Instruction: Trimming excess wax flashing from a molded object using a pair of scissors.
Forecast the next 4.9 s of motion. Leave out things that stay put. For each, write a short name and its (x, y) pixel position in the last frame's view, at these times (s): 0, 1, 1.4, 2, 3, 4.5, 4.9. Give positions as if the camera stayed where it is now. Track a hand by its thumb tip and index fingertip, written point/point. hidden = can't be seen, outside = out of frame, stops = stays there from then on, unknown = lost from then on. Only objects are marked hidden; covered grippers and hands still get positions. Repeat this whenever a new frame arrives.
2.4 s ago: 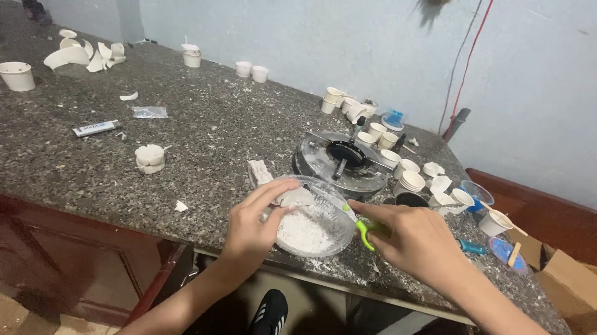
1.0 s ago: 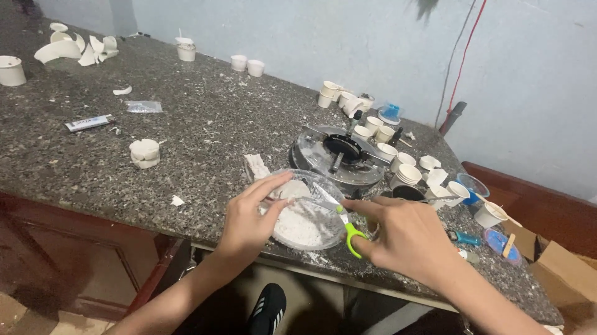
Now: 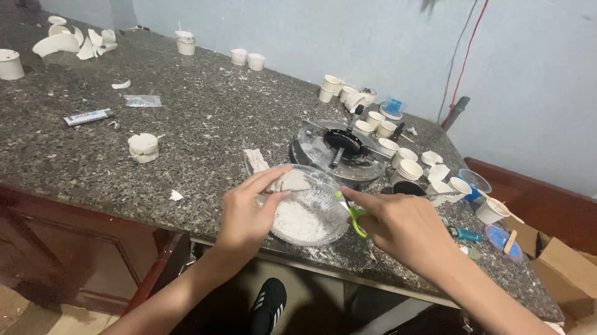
green-handled scissors: (344, 202) (344, 211) (356, 201) (341, 216) (343, 215) (340, 215) (346, 206)
left hand: (287, 195)/(289, 166) (271, 198)/(291, 173) (280, 197)/(294, 174) (277, 197)/(296, 179) (278, 194)/(294, 173) (275, 197)/(293, 177) (284, 194)/(284, 165)
right hand: (362, 215)/(346, 188) (362, 225)/(342, 195) (370, 217)/(359, 194) (358, 234)/(344, 210) (357, 234)/(343, 207) (357, 234)/(340, 202) (352, 225)/(346, 190)

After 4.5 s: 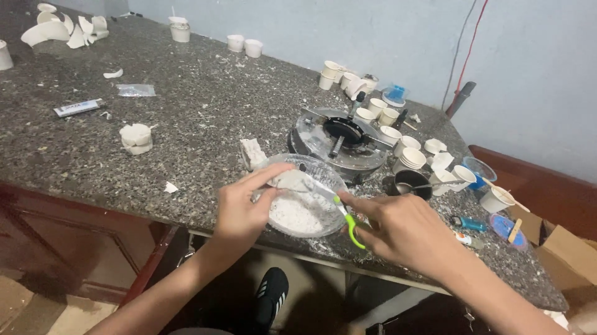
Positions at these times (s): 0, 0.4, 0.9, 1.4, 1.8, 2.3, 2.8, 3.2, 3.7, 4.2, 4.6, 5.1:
green-handled scissors: (340, 206) (346, 196) (342, 211) (358, 196) (342, 206) (340, 210) (345, 203) (340, 210) (351, 196) (338, 207) stops
white molded wax piece: (291, 181) (286, 170) (293, 184) (290, 173) (291, 176) (291, 182) (288, 176) (290, 181) (288, 172) stops
left hand: (272, 188)/(290, 167) (282, 184)/(281, 155) (274, 191)/(295, 170) (283, 187)/(283, 156) (283, 188)/(289, 161) (269, 188)/(291, 168) (285, 188)/(287, 164) (272, 190)/(294, 168) (284, 183)/(281, 152) (281, 189)/(290, 164) (284, 187)/(289, 162) (285, 188)/(285, 160)
right hand: (358, 225)/(341, 192) (353, 216)/(346, 180) (359, 234)/(343, 198) (372, 204)/(356, 176) (356, 228)/(343, 192) (354, 228)/(340, 193) (350, 219)/(344, 189) (350, 234)/(341, 194) (359, 208)/(350, 175) (348, 231)/(340, 193) (345, 228)/(338, 191) (356, 227)/(348, 196)

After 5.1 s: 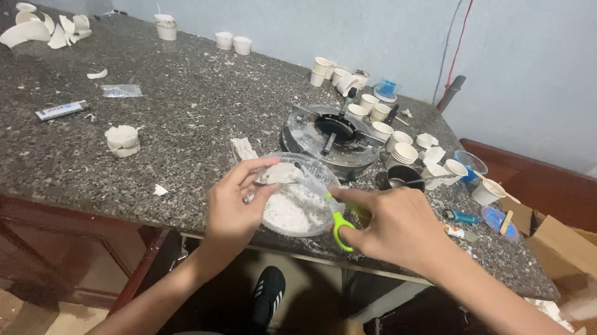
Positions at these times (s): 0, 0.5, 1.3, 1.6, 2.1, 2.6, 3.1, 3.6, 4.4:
left hand: (276, 188)/(275, 160) (269, 189)/(282, 171) (276, 191)/(280, 167) (268, 190)/(281, 168) (278, 186)/(275, 160) (269, 193)/(287, 171) (282, 186)/(277, 158) (278, 194)/(288, 172) (278, 180)/(277, 154)
right hand: (349, 225)/(340, 194) (352, 228)/(337, 200) (350, 231)/(338, 203) (348, 228)/(333, 189) (341, 223)/(334, 185) (350, 232)/(333, 196) (350, 216)/(339, 179) (348, 230)/(333, 198) (345, 223)/(334, 186)

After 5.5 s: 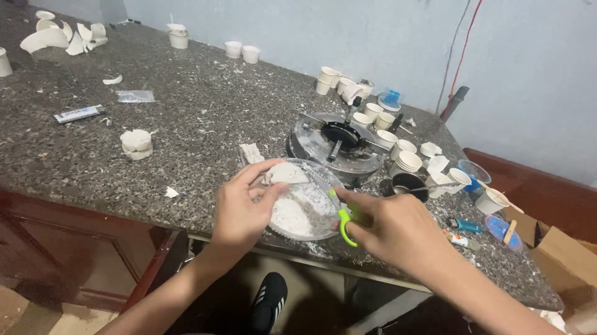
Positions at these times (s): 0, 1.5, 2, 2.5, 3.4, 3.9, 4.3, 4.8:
green-handled scissors: (338, 203) (335, 198) (336, 202) (337, 205) (342, 203) (336, 211) (331, 216) (331, 213)
left hand: (286, 187)/(284, 162) (283, 187)/(281, 160) (286, 191)/(288, 164) (284, 196)/(292, 173) (286, 195)/(294, 170) (280, 196)/(294, 173) (276, 191)/(287, 169) (276, 190)/(286, 163)
right hand: (344, 224)/(339, 189) (354, 215)/(348, 198) (350, 224)/(350, 199) (355, 223)/(349, 196) (354, 231)/(362, 211) (351, 235)/(347, 206) (340, 241)/(333, 223) (343, 236)/(336, 213)

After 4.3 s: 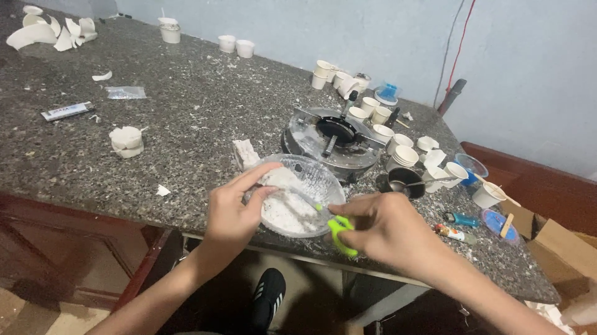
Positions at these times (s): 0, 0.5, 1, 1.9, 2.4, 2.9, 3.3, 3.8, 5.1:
green-handled scissors: (326, 213) (325, 210) (329, 212) (332, 202) (334, 197) (337, 199) (331, 197) (334, 191) (340, 196)
white molded wax piece: (281, 179) (280, 176) (283, 183) (278, 171) (274, 165) (271, 165) (272, 165) (286, 172) (277, 162)
left hand: (269, 188)/(280, 165) (269, 187)/(279, 160) (269, 192)/(289, 171) (275, 184)/(275, 156) (270, 178)/(267, 152) (266, 172)/(260, 142) (265, 168)/(273, 157) (295, 195)/(288, 158) (283, 181)/(274, 151)
right hand: (334, 238)/(327, 220) (337, 233)/(330, 209) (345, 238)/(333, 207) (345, 228)/(338, 199) (345, 221)/(336, 189) (349, 218)/(335, 188) (338, 222)/(330, 184) (337, 216)/(332, 176) (337, 219)/(346, 191)

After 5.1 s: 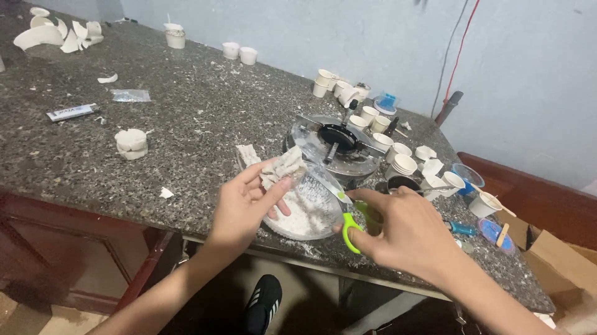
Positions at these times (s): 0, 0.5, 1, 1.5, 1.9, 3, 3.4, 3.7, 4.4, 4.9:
green-handled scissors: (343, 202) (339, 209) (340, 208) (340, 208) (340, 210) (329, 215) (330, 214) (341, 204) (339, 202) (338, 210)
white molded wax piece: (283, 167) (290, 175) (292, 175) (280, 171) (282, 170) (280, 173) (281, 173) (283, 173) (284, 175) (288, 180)
left hand: (289, 186)/(279, 157) (293, 191)/(290, 159) (292, 192)/(285, 160) (281, 188)/(273, 156) (282, 186)/(271, 157) (277, 187)/(266, 156) (281, 189)/(276, 160) (282, 188)/(277, 162) (283, 191)/(280, 164) (286, 196)/(285, 173)
right hand: (341, 224)/(348, 197) (338, 236)/(342, 207) (346, 235)/(343, 202) (352, 231)/(345, 202) (332, 239)/(342, 213) (328, 234)/(317, 236) (325, 236)/(317, 229) (336, 228)/(342, 210) (347, 224)/(344, 195) (335, 238)/(339, 202)

